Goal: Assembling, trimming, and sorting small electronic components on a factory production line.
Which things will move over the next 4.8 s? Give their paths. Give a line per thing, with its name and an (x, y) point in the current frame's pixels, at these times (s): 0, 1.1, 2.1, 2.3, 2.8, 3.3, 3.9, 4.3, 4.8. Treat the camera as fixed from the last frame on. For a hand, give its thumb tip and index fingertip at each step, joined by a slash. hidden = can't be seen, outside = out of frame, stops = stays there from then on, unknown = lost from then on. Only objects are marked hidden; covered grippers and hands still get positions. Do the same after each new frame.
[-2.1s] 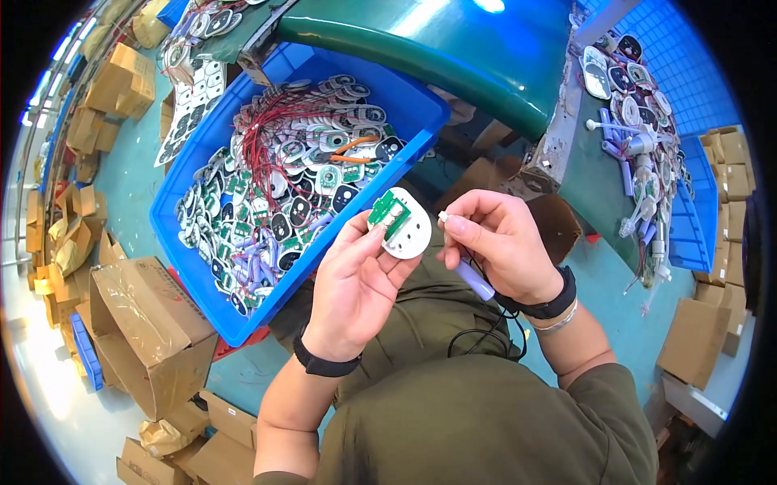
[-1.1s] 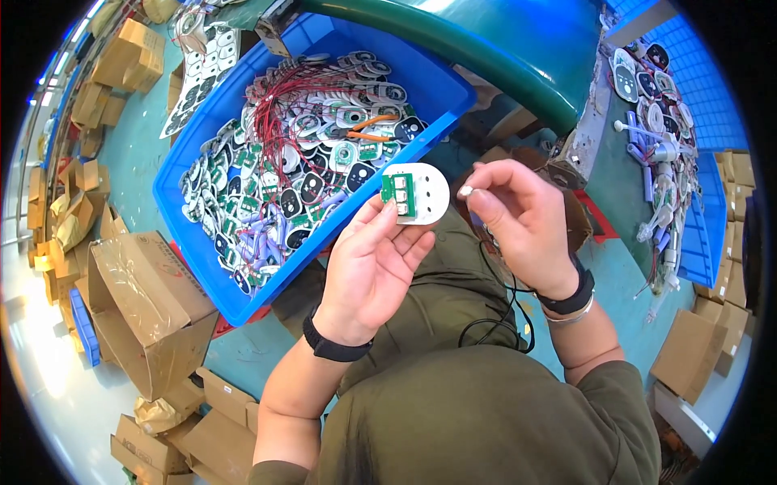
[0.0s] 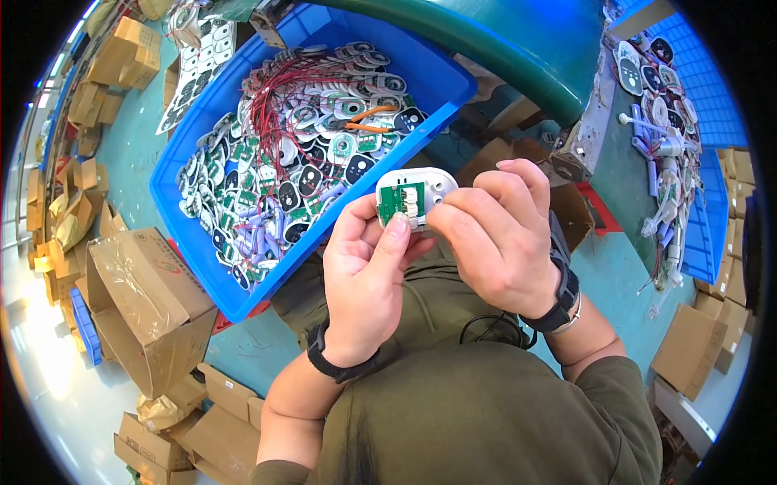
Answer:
white oval panel with green circuit board: (415, 199) (422, 202) hidden hidden hidden (408, 204) (362, 254) (356, 268) (358, 239)
left hand: (395, 217)/(392, 193) (405, 235)/(390, 194) (482, 162)/(477, 143) (459, 162)/(453, 140) (456, 180)/(430, 142) (389, 237)/(383, 197) (351, 291)/(319, 247) (350, 309)/(321, 256) (350, 271)/(335, 223)
right hand: (450, 229)/(445, 210) (457, 246)/(456, 223) (509, 208)/(525, 204) (497, 195)/(506, 189) (493, 234)/(510, 225) (446, 256)/(444, 245) (410, 277)/(402, 266) (402, 287)/(390, 284) (392, 270)/(380, 253)

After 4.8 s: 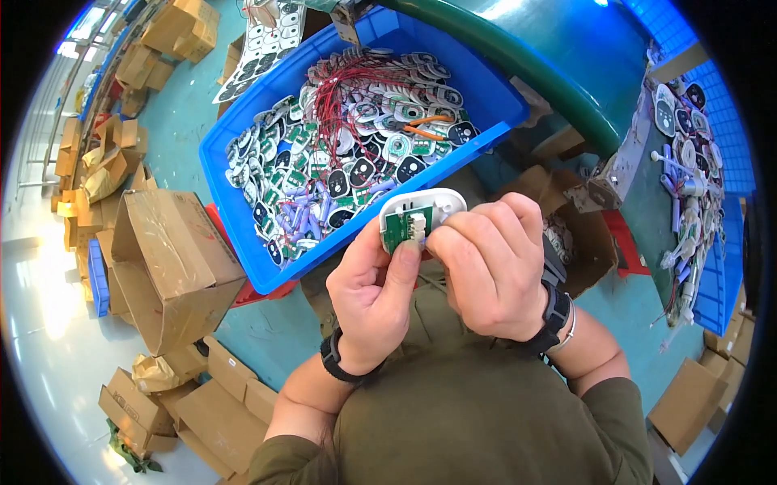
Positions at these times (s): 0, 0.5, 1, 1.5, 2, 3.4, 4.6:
white oval panel with green circuit board: (421, 218) (400, 202) (383, 202) (372, 210) (371, 217) (375, 192) (368, 208)
purple battery with red and black wires: hidden (436, 236) (418, 236) (421, 239) (434, 238) (432, 227) (446, 232)
left hand: (410, 245)/(402, 202) (374, 214)/(389, 194) (358, 211)/(371, 197) (338, 223)/(359, 197) (337, 230)/(355, 198) (351, 202)/(371, 191) (338, 223)/(349, 204)
right hand: (448, 250)/(443, 231) (486, 228)/(487, 206) (488, 224)/(494, 213) (424, 253)/(411, 235) (434, 257)/(427, 229) (444, 209)/(436, 214) (445, 246)/(445, 219)

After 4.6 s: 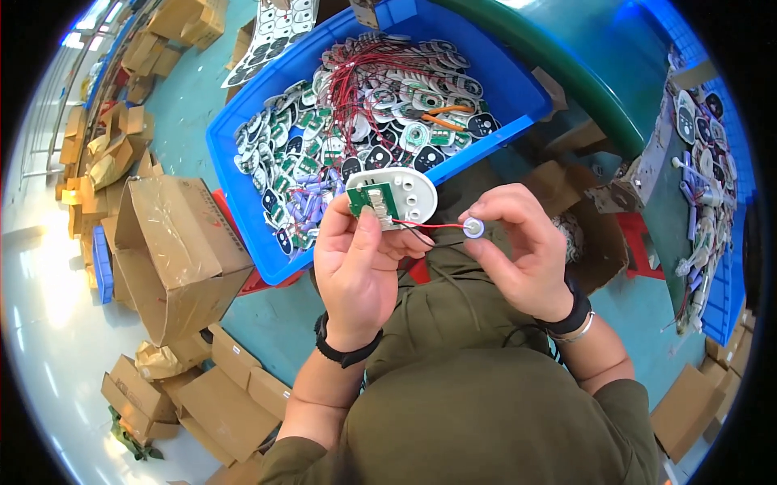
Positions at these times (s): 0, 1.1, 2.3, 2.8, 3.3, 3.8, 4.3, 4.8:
white oval panel with green circuit board: (392, 199) (393, 211) (397, 209) (390, 208) (409, 206) (406, 205) (411, 216) (440, 232)
purple battery with red and black wires: (474, 228) (476, 228) (475, 241) (457, 229) (464, 229) (468, 231) (465, 241) (474, 249)
left hand: (360, 214)/(372, 194) (359, 227)/(365, 195) (362, 220)/(384, 190) (366, 217)/(376, 190) (383, 204)/(395, 196) (383, 203)/(396, 191) (384, 215)/(392, 197) (410, 228)/(430, 211)
right hand: (472, 243)/(475, 215) (476, 239)/(478, 214) (476, 246)/(477, 223) (462, 241)/(461, 221) (468, 243)/(469, 224) (472, 248)/(473, 227) (469, 260)/(466, 236) (477, 261)/(472, 236)

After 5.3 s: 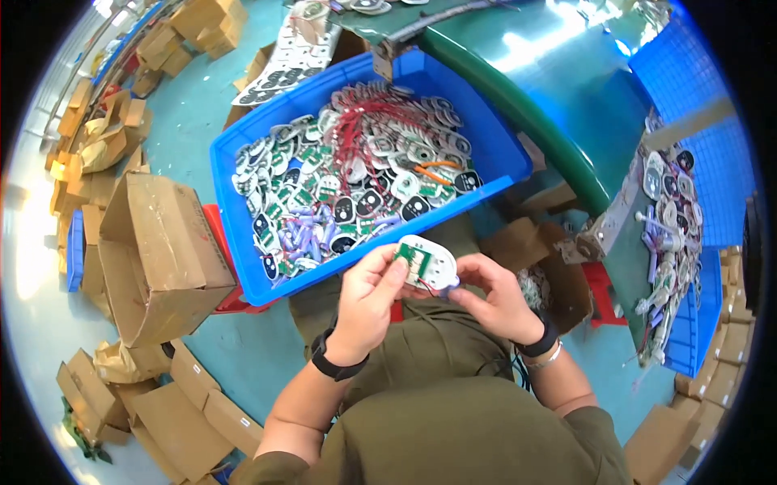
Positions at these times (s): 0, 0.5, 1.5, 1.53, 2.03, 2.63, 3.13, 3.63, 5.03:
white oval panel with green circuit board: (426, 263) (406, 256) (340, 211) (340, 211) (356, 230) (366, 239) (358, 251) (364, 252) (391, 245)
purple battery with red and black wires: (450, 286) (422, 287) (369, 237) (369, 238) (384, 254) (381, 254) (376, 259) (375, 257) (636, 236)
orange-handled pliers: (431, 172) (431, 172) (430, 159) (430, 166) (391, 285) (402, 283) (395, 285) (396, 285) (641, 266)
left hand: (400, 261)/(417, 249) (380, 250)/(395, 238) (315, 217)/(330, 206) (316, 219)/(331, 207) (325, 243)/(340, 222) (346, 255)/(343, 232) (328, 263)/(364, 221) (340, 242)/(372, 227) (375, 225)/(389, 223)
right hand: (453, 295)/(450, 272) (463, 269)/(462, 258) (429, 163)/(433, 167) (431, 176)/(432, 182) (404, 287)/(399, 311) (408, 289)/(426, 304) (403, 300)/(419, 305) (402, 301)/(414, 305) (635, 279)/(633, 289)

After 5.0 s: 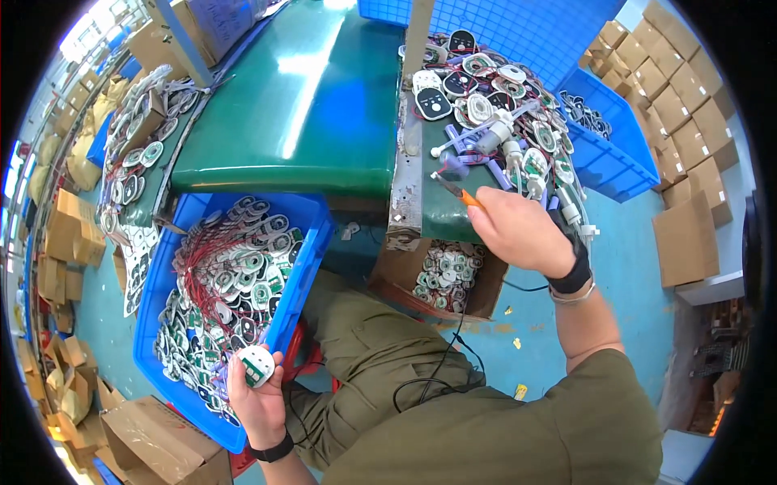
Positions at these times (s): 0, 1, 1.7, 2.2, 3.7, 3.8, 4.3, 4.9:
white oval panel with green circuit board: (255, 365) (255, 381) (251, 382) (249, 387) (117, 381) (108, 372) (140, 341) hidden
orange-handled pliers: (467, 199) (476, 219) (471, 209) (475, 195) hidden hidden hidden hidden
left hand: (233, 362)/(243, 351) (235, 379)/(245, 368) (231, 382)/(242, 371) (235, 392)/(238, 379) (117, 390)/(116, 382) (107, 379)/(108, 374) (136, 344)/(136, 340) (103, 337)/(108, 339)
right hand: (473, 215)/(485, 221) (480, 234)/(493, 233) (482, 224)/(489, 211) (486, 206)/(496, 202) (287, 299)/(289, 293) (291, 299)/(294, 295) (301, 293)/(306, 291) (290, 303)/(293, 302)

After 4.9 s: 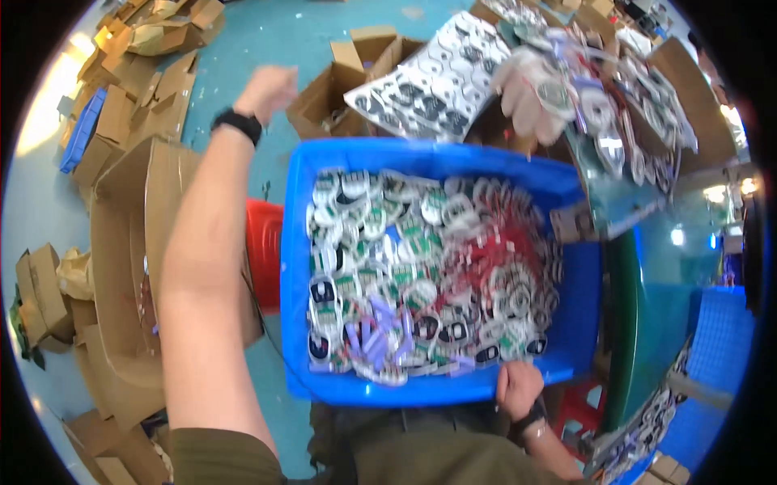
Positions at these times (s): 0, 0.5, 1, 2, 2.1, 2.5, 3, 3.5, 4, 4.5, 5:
purple battery with red and black wires: (614, 455) (614, 455) (614, 455) (614, 455) (614, 455) (614, 455) (616, 458) (618, 461) (615, 467) (602, 468) (622, 452)
white oval panel with green circuit board: (325, 188) (363, 184) (372, 225) (397, 333) (395, 338) (406, 355) (416, 368) (396, 355) (395, 353) (394, 350) (407, 364)
left hand: (304, 70)/(302, 77) (354, 192)/(354, 181) (343, 186)/(341, 179) (392, 329)/(401, 320) (383, 351)/(392, 330) (398, 349)/(403, 339) (407, 364)/(408, 352) (388, 356)/(392, 337) (387, 352)/(391, 337) (387, 349)/(391, 333) (398, 362)/(401, 346)
right hand: (505, 369)/(508, 372) (504, 363)/(506, 368) (491, 368)/(495, 374) (586, 465)/(594, 455) (585, 465)/(591, 454) (590, 463)/(594, 455) (591, 464)/(592, 465) (636, 467)/(636, 465) (632, 473)/(632, 471) (621, 465)/(621, 463) (631, 466)/(632, 463)

